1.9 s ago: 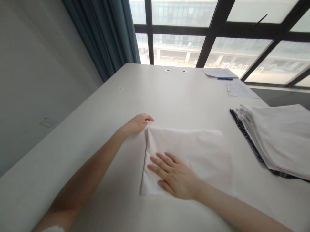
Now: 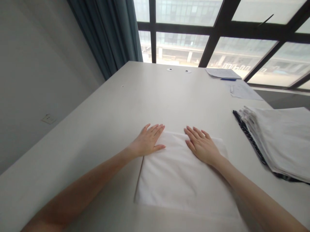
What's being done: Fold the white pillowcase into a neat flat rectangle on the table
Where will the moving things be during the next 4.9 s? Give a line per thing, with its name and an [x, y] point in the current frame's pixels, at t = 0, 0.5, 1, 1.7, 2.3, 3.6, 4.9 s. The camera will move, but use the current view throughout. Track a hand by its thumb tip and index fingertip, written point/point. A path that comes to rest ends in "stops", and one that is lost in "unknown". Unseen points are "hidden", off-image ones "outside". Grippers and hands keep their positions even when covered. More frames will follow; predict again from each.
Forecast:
folded white pillowcase: [184, 171] [184, 173] [184, 178] [183, 182] [180, 184] [172, 188] [165, 190]
left hand: [165, 146]/[166, 128] [154, 134]/[155, 131] [158, 143]/[160, 141] [162, 144]/[161, 143] [156, 139]/[155, 144] [161, 141]/[153, 143] [165, 148]/[159, 148]
right hand: [187, 140]/[185, 130] [207, 137]/[205, 136] [186, 144]/[181, 137] [171, 146]/[172, 143] [179, 142]/[189, 148] [179, 143]/[185, 149] [173, 150]/[173, 147]

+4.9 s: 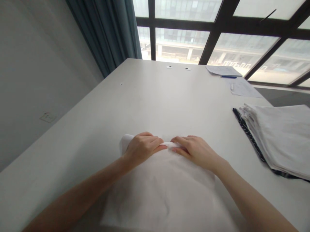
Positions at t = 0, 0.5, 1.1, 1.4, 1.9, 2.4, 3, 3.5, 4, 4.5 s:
folded white pillowcase: [166, 187] [168, 186] [170, 185] [174, 184] [178, 178] [181, 173] [181, 173] [179, 165] [177, 161] [177, 163]
left hand: [165, 146]/[159, 146] [161, 141]/[155, 143] [161, 141]/[155, 144] [158, 141]/[154, 142] [157, 137]/[152, 140] [155, 133]/[150, 137] [149, 135]/[148, 135] [148, 129]/[148, 129] [148, 129]/[154, 126] [167, 158]/[169, 136]
right hand: [173, 148]/[173, 145] [175, 144]/[175, 144] [174, 145]/[175, 145] [177, 144]/[177, 143] [184, 138]/[183, 140] [192, 134]/[196, 140] [198, 135]/[206, 141] [202, 128]/[204, 131] [184, 137]/[178, 131] [185, 147]/[180, 135]

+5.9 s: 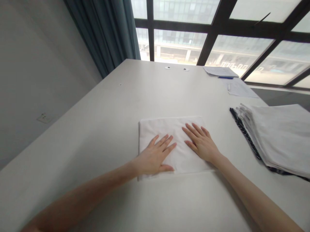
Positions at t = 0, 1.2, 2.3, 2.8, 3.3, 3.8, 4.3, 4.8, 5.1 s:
folded white pillowcase: [175, 145] [175, 138] [176, 136] [175, 136] [176, 136] [176, 142] [176, 146] stops
left hand: [174, 170]/[176, 146] [161, 170]/[164, 140] [154, 162]/[161, 159] [151, 156]/[156, 160] [153, 160]/[151, 161] [155, 166]/[165, 164] [160, 178]/[170, 166] [159, 178]/[169, 168] [160, 156]/[166, 143]
right hand: [187, 140]/[184, 128] [186, 152]/[183, 134] [191, 162]/[185, 149] [194, 158]/[186, 150] [196, 157]/[186, 149] [199, 156]/[190, 153] [174, 149]/[166, 139] [181, 129]/[180, 118] [182, 129]/[180, 119]

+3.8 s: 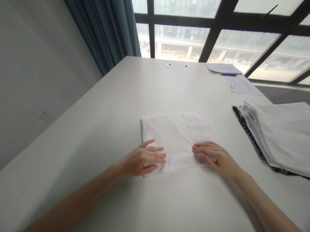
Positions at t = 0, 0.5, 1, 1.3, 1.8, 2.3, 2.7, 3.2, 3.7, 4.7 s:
folded white pillowcase: [177, 141] [178, 145] [177, 145] [177, 145] [177, 144] [178, 143] [178, 143] [181, 153] [182, 161] [182, 161]
left hand: [156, 165]/[166, 163] [161, 177]/[172, 166] [161, 177]/[171, 167] [161, 155]/[167, 142] [171, 139]/[172, 124] [161, 133]/[159, 118] [154, 127]/[149, 118] [155, 127]/[155, 122] [155, 126]/[153, 128] [155, 127]/[153, 128]
right hand: [201, 155]/[193, 153] [175, 148]/[168, 137] [183, 128]/[182, 117] [183, 128]/[182, 117] [183, 127]/[183, 116] [193, 125]/[194, 115] [202, 121]/[206, 112] [205, 124]/[205, 128] [206, 123]/[209, 128] [207, 126]/[205, 131]

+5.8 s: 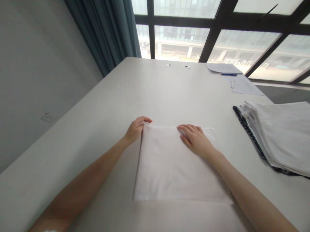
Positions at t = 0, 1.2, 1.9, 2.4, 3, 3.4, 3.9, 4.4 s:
left hand: [144, 125]/[151, 123] [148, 129]/[154, 128] [157, 129]/[155, 126] [169, 135]/[169, 136] [177, 154]/[170, 152] [179, 155]/[165, 156] [178, 155]/[169, 152] [180, 162]/[169, 153]
right hand: [183, 136]/[177, 129] [183, 142]/[171, 134] [175, 145]/[168, 135] [179, 140]/[179, 125] [181, 149]/[175, 140] [181, 149]/[176, 143] stops

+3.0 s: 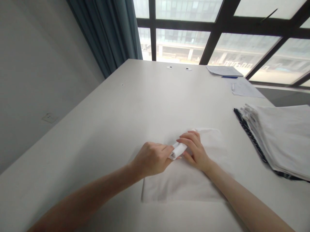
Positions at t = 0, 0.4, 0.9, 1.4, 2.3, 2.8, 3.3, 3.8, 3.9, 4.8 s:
folded white pillowcase: [186, 168] [187, 167] [186, 167] [186, 167] [186, 169] [184, 169] [182, 179] [179, 174] [177, 172] [171, 167]
left hand: [179, 156]/[171, 154] [180, 157]/[166, 159] [179, 158]/[170, 155] [181, 164]/[169, 155] [178, 160]/[165, 154] [157, 143]/[153, 141] [160, 146]/[154, 144] [159, 139]/[148, 143] [157, 138]/[146, 141] [147, 132]/[144, 134]
right hand: [182, 152]/[176, 142] [182, 151]/[177, 145] [182, 152]/[176, 147] [180, 151]/[175, 147] [184, 146]/[181, 143] [189, 136]/[190, 137] [185, 140]/[190, 141] [193, 135]/[200, 139] [197, 133]/[206, 139] [201, 132]/[204, 135]

